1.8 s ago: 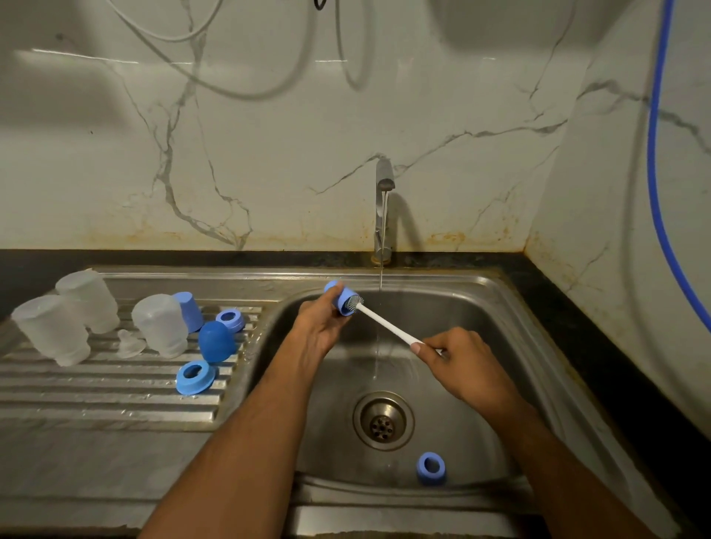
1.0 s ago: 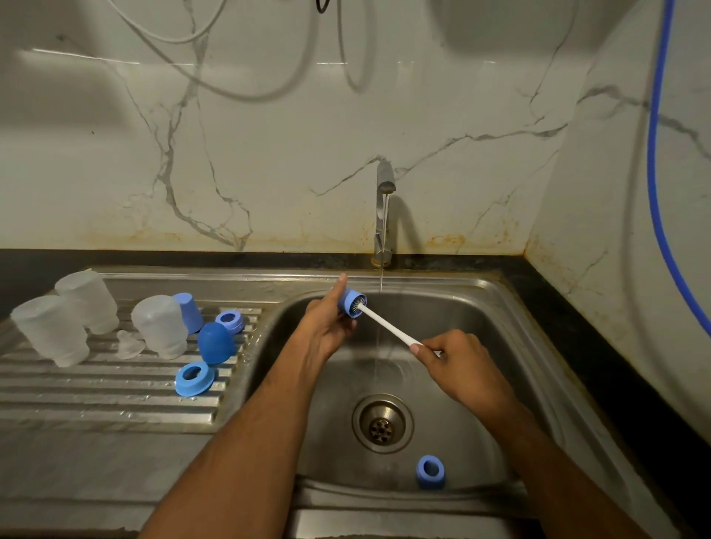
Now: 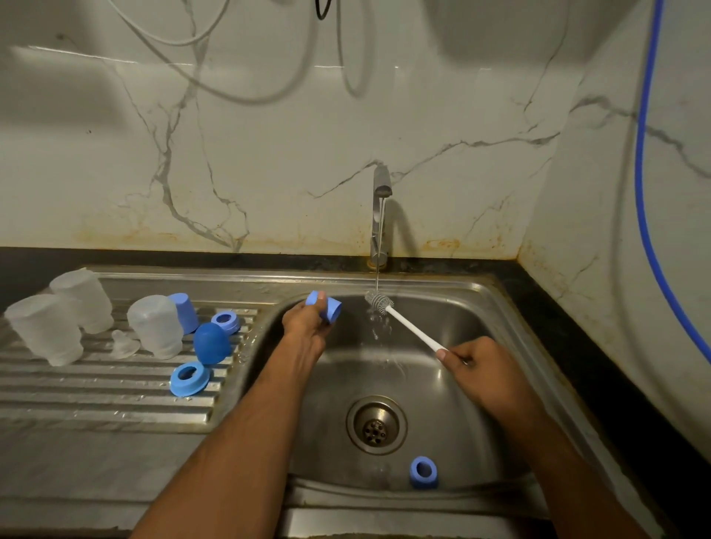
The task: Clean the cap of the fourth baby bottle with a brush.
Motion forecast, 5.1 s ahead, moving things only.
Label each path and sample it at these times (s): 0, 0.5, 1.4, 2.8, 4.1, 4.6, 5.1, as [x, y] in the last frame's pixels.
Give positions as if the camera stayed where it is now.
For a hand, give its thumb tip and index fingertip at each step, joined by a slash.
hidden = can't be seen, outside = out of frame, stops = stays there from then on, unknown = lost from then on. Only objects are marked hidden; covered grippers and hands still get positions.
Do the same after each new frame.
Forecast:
blue baby bottle cap: [327, 308] [354, 312] [344, 310] [338, 305] [335, 306] [339, 305] [332, 302]
white bottle brush with grey bristles: [414, 329] [389, 323] [386, 326] [382, 328] [411, 330] [386, 330] [387, 329]
left hand: [327, 297]/[318, 304] [348, 310]/[344, 310] [343, 304]/[343, 298] [333, 307]/[336, 301] [335, 306]/[321, 305] [340, 309]/[336, 304] [332, 308]/[332, 302]
right hand: [441, 347]/[445, 364] [410, 340]/[410, 356] [409, 345]/[408, 359] [407, 345]/[405, 356] [435, 348]/[438, 367] [411, 346]/[410, 353] [413, 349]/[411, 356]

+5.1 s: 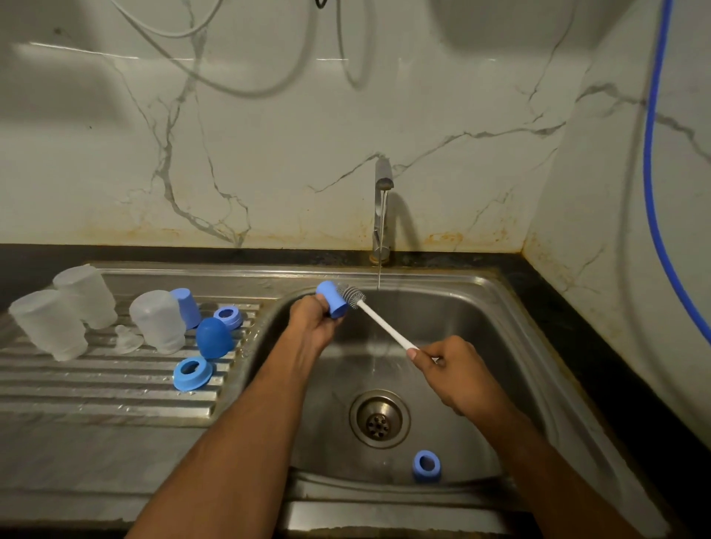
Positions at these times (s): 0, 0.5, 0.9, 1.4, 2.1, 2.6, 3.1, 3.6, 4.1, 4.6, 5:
blue baby bottle cap: [332, 299] [343, 307] [356, 318] [348, 317] [363, 322] [370, 317] [375, 328] [385, 331] [374, 330] [379, 327] [377, 323]
white bottle brush with grey bristles: [388, 327] [414, 330] [398, 329] [401, 338] [404, 333] [432, 313] [430, 319] stops
left hand: [332, 305]/[332, 299] [343, 309]/[339, 302] [359, 321]/[353, 305] [353, 319]/[346, 303] [364, 322]/[358, 308] [379, 332]/[367, 308] [382, 339]/[370, 317] [380, 316]/[376, 334] [379, 345]/[375, 328] [383, 339]/[371, 318] [384, 339]/[370, 320]
right hand: [414, 346]/[412, 353] [438, 347]/[444, 363] [423, 346]/[427, 358] [429, 355]/[431, 366] [431, 353]/[432, 367] [456, 333]/[461, 346] [452, 334]/[456, 346] [451, 333]/[456, 348] [450, 334]/[453, 344] [450, 335]/[458, 355] [449, 337]/[455, 351]

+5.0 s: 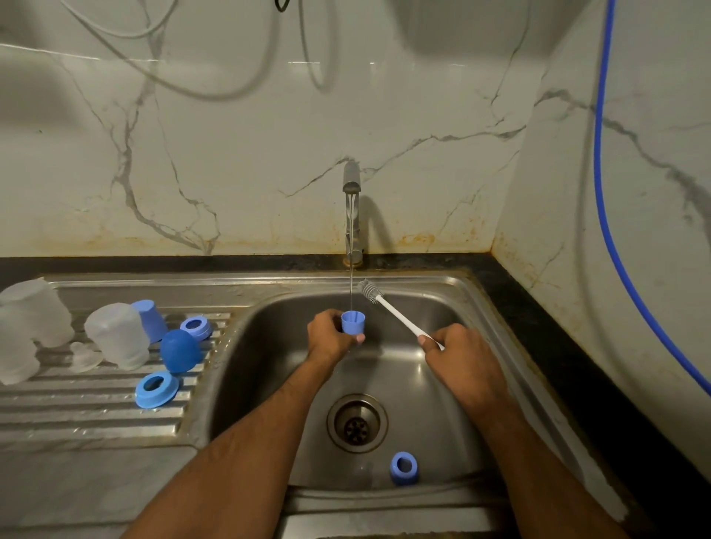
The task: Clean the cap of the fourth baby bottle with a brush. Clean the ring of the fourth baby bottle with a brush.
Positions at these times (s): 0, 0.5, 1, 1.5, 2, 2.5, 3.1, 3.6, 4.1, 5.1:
blue baby bottle cap: [353, 323] [352, 322] [273, 308] [127, 353] [130, 357] [135, 360] [132, 363] [116, 371] [99, 378] [99, 378]
white bottle brush with grey bristles: [402, 318] [399, 360] [343, 357] [257, 368] [250, 364] [250, 371] [243, 369] [274, 366] [390, 357] [418, 337]
left hand: [361, 339]/[346, 321] [360, 331]/[341, 312] [272, 323]/[253, 298] [106, 385]/[80, 359] [104, 385]/[82, 356] [111, 392]/[87, 363] [95, 376]/[65, 353] [113, 360]/[87, 333] [288, 348]/[272, 320] [406, 468]/[412, 435]
right hand: [423, 334]/[430, 348] [421, 365]/[438, 367] [370, 376]/[390, 394] [282, 391]/[305, 410] [275, 387]/[298, 403] [278, 392]/[298, 405] [269, 391]/[291, 402] [300, 394]/[322, 404] [416, 379]/[434, 395] [443, 351]/[453, 359]

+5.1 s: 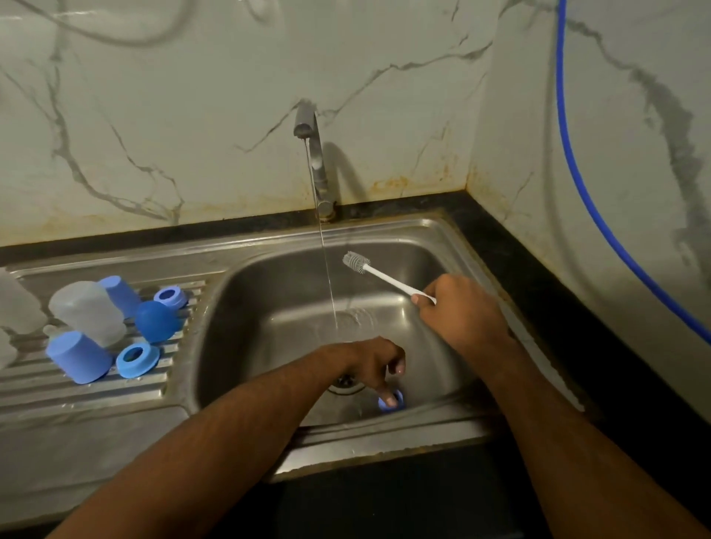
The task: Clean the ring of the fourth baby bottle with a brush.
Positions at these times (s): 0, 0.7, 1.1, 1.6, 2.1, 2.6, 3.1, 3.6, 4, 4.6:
blue baby bottle ring: [390, 400] [389, 383] [363, 344] [315, 271] [319, 278] [312, 270] [309, 265] [310, 272] [307, 270] [307, 278]
white bottle brush with grey bristles: [392, 281] [390, 289] [370, 292] [373, 281] [366, 286] [354, 289] [354, 282] [355, 280] [353, 279] [371, 283]
left hand: [393, 401]/[398, 372] [385, 383]/[400, 379] [359, 338]/[372, 344] [306, 263]/[314, 268] [312, 268]/[319, 274] [302, 264]/[307, 268] [299, 261]/[305, 263] [302, 269]/[306, 269] [302, 267]/[305, 267] [308, 280]/[303, 276]
right hand: [416, 291]/[428, 298] [417, 297]/[431, 301] [393, 302]/[408, 312] [394, 291]/[408, 299] [391, 291]/[404, 304] [382, 295]/[399, 317] [382, 287]/[395, 306] [380, 284]/[398, 302] [378, 285]/[394, 301] [396, 291]/[409, 309]

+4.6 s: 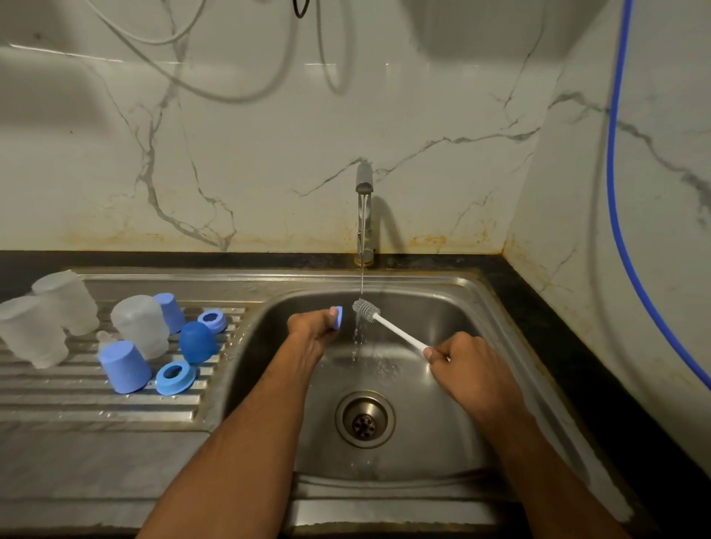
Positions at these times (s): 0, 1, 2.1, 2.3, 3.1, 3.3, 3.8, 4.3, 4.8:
blue baby bottle ring: [337, 318] [333, 311] [329, 314] [340, 314] [352, 321] [330, 316] [332, 312] [337, 313] [350, 317]
white bottle brush with grey bristles: [402, 333] [377, 325] [374, 329] [381, 325] [381, 327] [380, 333] [380, 333] [382, 325] [384, 324]
left hand: [338, 321]/[333, 315] [328, 315]/[330, 297] [332, 322]/[337, 312] [336, 312]/[342, 305] [349, 321]/[357, 312] [337, 315]/[337, 307] [335, 313]/[340, 305] [338, 312]/[342, 304] [348, 310]/[352, 306]
right hand: [428, 346]/[439, 366] [400, 343]/[409, 359] [398, 344]/[406, 361] [403, 341]/[412, 355] [401, 343]/[409, 357] [404, 348]/[412, 364] [405, 348]/[413, 366] [407, 341]/[417, 355] [406, 343]/[414, 354]

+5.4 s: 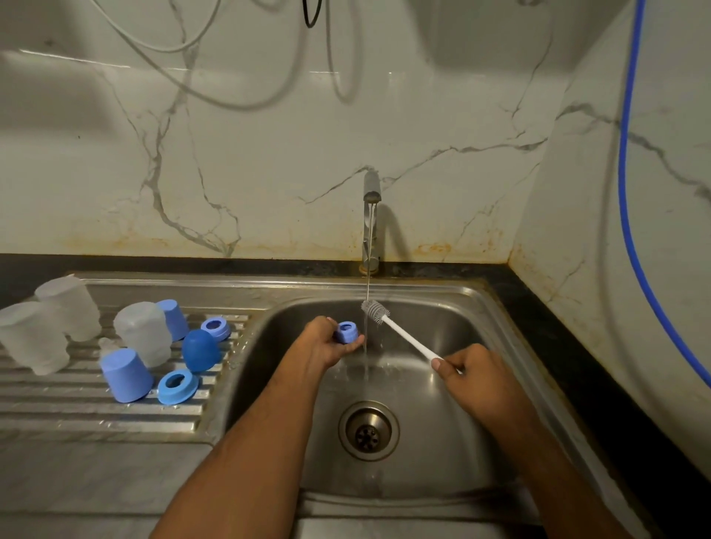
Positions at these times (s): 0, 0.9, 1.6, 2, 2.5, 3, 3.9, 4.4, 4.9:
blue baby bottle ring: [347, 332] [349, 328] [362, 326] [360, 325] [354, 322] [343, 325] [349, 332] [371, 334] [356, 323]
white bottle brush with grey bristles: [410, 339] [394, 352] [413, 337] [408, 341] [398, 346] [388, 355] [418, 357] [429, 351] [429, 351]
left hand: [338, 326]/[345, 326] [350, 327]/[359, 321] [361, 320]/[372, 330] [355, 318]/[366, 329] [352, 310]/[356, 325] [339, 312]/[339, 323] [343, 322]/[349, 336] [366, 330]/[376, 341] [351, 327]/[355, 319]
right hand: [436, 356]/[443, 374] [422, 366]/[432, 388] [436, 353]/[444, 371] [433, 357]/[439, 373] [427, 358]/[437, 376] [413, 365]/[429, 386] [446, 364]/[455, 377] [453, 364]/[461, 379] [453, 361]/[464, 374]

